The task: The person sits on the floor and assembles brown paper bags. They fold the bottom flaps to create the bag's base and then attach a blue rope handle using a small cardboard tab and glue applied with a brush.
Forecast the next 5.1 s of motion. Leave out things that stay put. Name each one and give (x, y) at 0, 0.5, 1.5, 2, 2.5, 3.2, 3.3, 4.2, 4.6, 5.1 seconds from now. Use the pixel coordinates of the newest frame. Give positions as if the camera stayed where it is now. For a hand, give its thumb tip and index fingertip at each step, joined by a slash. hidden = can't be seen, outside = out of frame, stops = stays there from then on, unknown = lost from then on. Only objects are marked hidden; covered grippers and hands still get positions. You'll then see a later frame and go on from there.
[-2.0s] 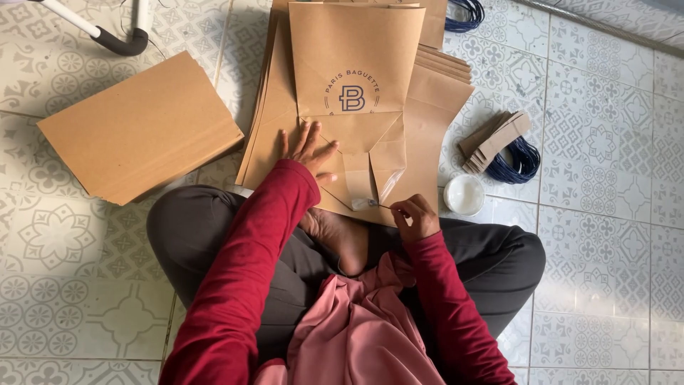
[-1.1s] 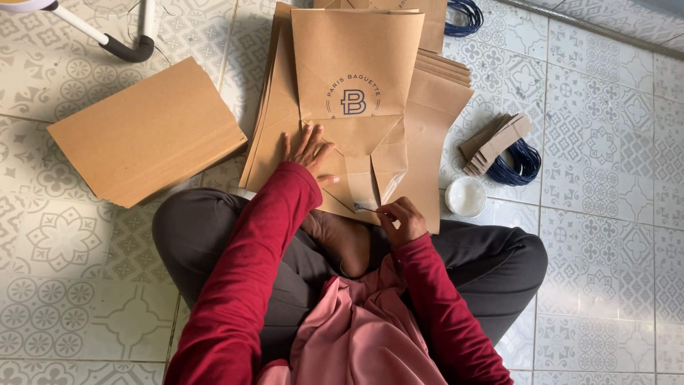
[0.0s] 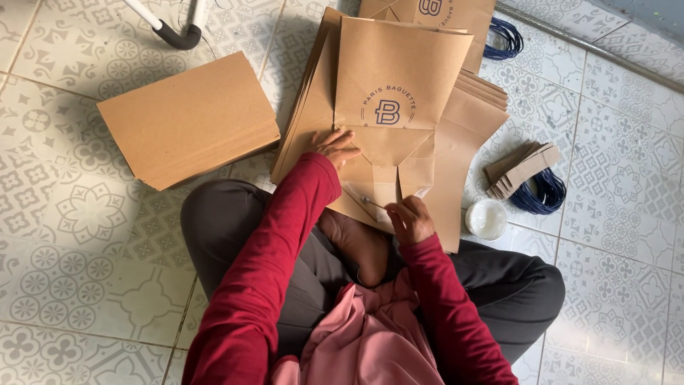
brown paper bag with logo: (391, 113) (391, 113) (391, 113) (391, 113) (391, 113) (391, 113) (391, 115) (410, 153) (424, 163) (419, 159)
thin glue brush: (379, 206) (356, 187) (380, 212) (372, 198) (384, 211) (493, 217) (502, 229) stops
left hand: (341, 161)/(362, 151) (340, 161)/(363, 153) (339, 162)/(362, 151) (338, 163)/(361, 152) (337, 164)/(361, 152) (345, 168)/(362, 159) (349, 166)/(363, 159) (346, 184)/(358, 184) (347, 236)/(348, 200) (330, 229)/(346, 206)
right hand: (389, 209)/(387, 209) (365, 188)/(362, 189) (391, 213)/(390, 213) (382, 202)/(382, 200) (395, 215)/(394, 212) (504, 226)/(504, 222) (512, 233)/(511, 231) (423, 248)/(433, 216) (406, 249)/(412, 227) (402, 247)/(409, 231)

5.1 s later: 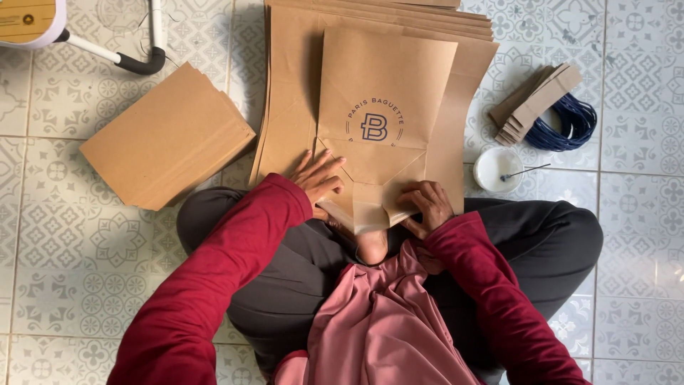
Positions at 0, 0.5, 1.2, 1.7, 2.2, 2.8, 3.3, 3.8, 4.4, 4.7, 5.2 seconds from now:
brown paper bag with logo: (377, 126) (377, 125) (377, 125) (377, 123) (377, 115) (376, 114) (374, 111) (373, 101) (371, 95) stops
left hand: (325, 214)/(333, 189) (316, 209)/(334, 189) (316, 205)/(325, 187) (321, 203)/(324, 187) (344, 197)/(340, 174) (346, 189)/(350, 154) (342, 189)/(351, 163) (340, 178)/(347, 152) (342, 173)/(346, 146) (328, 190)/(324, 163) (324, 196)/(315, 176)
right hand: (397, 219)/(401, 202) (391, 218)/(400, 198) (392, 218)/(400, 198) (391, 216)/(399, 198) (389, 205)/(401, 190) (366, 213)/(369, 183) (354, 195)/(355, 162) (351, 183)/(351, 150) (351, 166)/(349, 138) (347, 169)/(347, 139) (344, 171)/(345, 139)

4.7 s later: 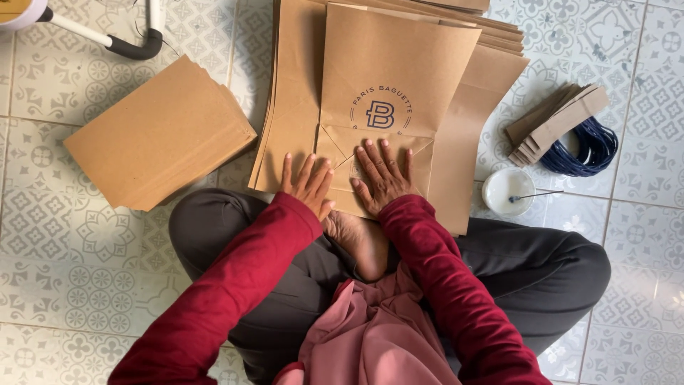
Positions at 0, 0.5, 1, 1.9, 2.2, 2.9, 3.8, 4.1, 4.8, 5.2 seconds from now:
left hand: (331, 203)/(330, 173) (327, 209)/(318, 185) (365, 194)/(348, 161) (368, 182)/(355, 155) (362, 180)/(356, 156) (382, 187)/(381, 153) (384, 185)/(389, 156) (384, 186)/(388, 154) (377, 175)/(388, 152) (381, 172)/(388, 152)
right hand: (353, 182)/(356, 150) (349, 185)/(354, 150) (347, 186)/(355, 149) (351, 191)/(356, 148) (388, 187)/(393, 158) (397, 184)/(399, 163) (396, 190)/(399, 167) (393, 180)/(394, 156) (404, 209)/(419, 192) (349, 207)/(354, 191)

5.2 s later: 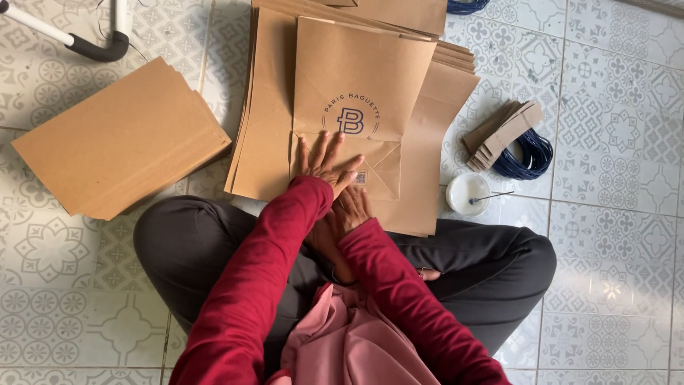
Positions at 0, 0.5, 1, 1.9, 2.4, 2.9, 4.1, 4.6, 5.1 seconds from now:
left hand: (355, 174)/(360, 156) (367, 191)/(361, 158) (368, 189)/(362, 156) (369, 192)/(365, 158) (368, 192)/(366, 160) (369, 191)/(365, 161) (312, 155)/(297, 132) (321, 174)/(309, 152) (323, 200)/(315, 175)
right hand: (324, 210)/(328, 195) (371, 188)/(374, 174) (395, 202)/(392, 193) (380, 199)/(376, 179) (382, 175)/(390, 148) (381, 182)/(379, 160) (363, 187)/(368, 161) stops

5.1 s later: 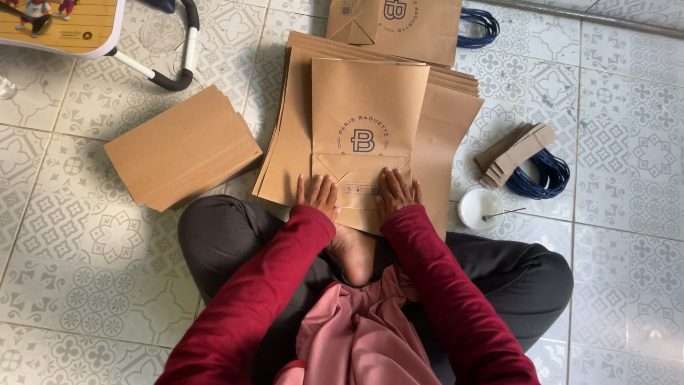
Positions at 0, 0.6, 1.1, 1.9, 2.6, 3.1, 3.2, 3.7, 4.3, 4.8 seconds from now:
brown paper bag with logo: (364, 136) (365, 134) (365, 135) (420, 114) (386, 153) (353, 164) (354, 163) (356, 162) (343, 210) (341, 211)
left hand: (338, 208)/(333, 185) (355, 198)/(348, 174) (359, 200)/(349, 173) (365, 191)/(337, 183) (309, 153)/(288, 120) (325, 169)/(320, 145) (326, 168)/(321, 146) (350, 151)/(337, 125) (346, 190)/(341, 174) (348, 190)/(347, 167)
right hand: (377, 199)/(381, 176) (377, 200)/(380, 175) (394, 171)/(403, 152) (433, 177)/(446, 178) (433, 213)/(449, 203) (401, 213)/(403, 210) (408, 201)/(408, 187) (406, 192)/(418, 170) (355, 179)/(352, 162) (362, 159)/(360, 142)

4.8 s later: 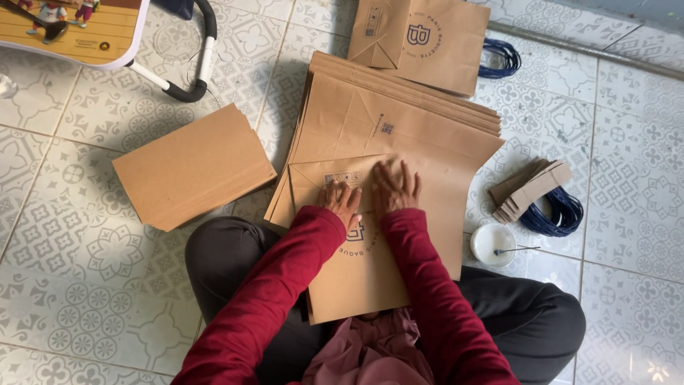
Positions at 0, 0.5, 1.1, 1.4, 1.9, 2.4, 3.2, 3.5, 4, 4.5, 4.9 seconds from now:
brown paper bag with logo: (351, 237) (352, 238) (350, 236) (350, 236) (348, 236) (346, 237) (350, 244) (349, 243) (348, 242) (353, 190) (361, 182)
left hand: (358, 216)/(358, 191) (358, 215)/(360, 191) (356, 217)/(357, 193) (354, 219)/(355, 196) (332, 192)/(325, 166) (372, 184)/(374, 165) (359, 220)/(358, 197) (359, 220)/(357, 197) (351, 229)/(342, 203) (355, 192)/(341, 159) (364, 214)/(359, 188)
right hand: (376, 186)/(374, 169) (378, 185)/(376, 167) (376, 184)/(374, 166) (363, 203)/(360, 186) (360, 206)/(358, 193) (360, 207)/(359, 199) (374, 181)/(373, 161) (362, 201)/(359, 185) (372, 197)/(379, 173) (391, 144)/(388, 124) (518, 207)/(518, 194)

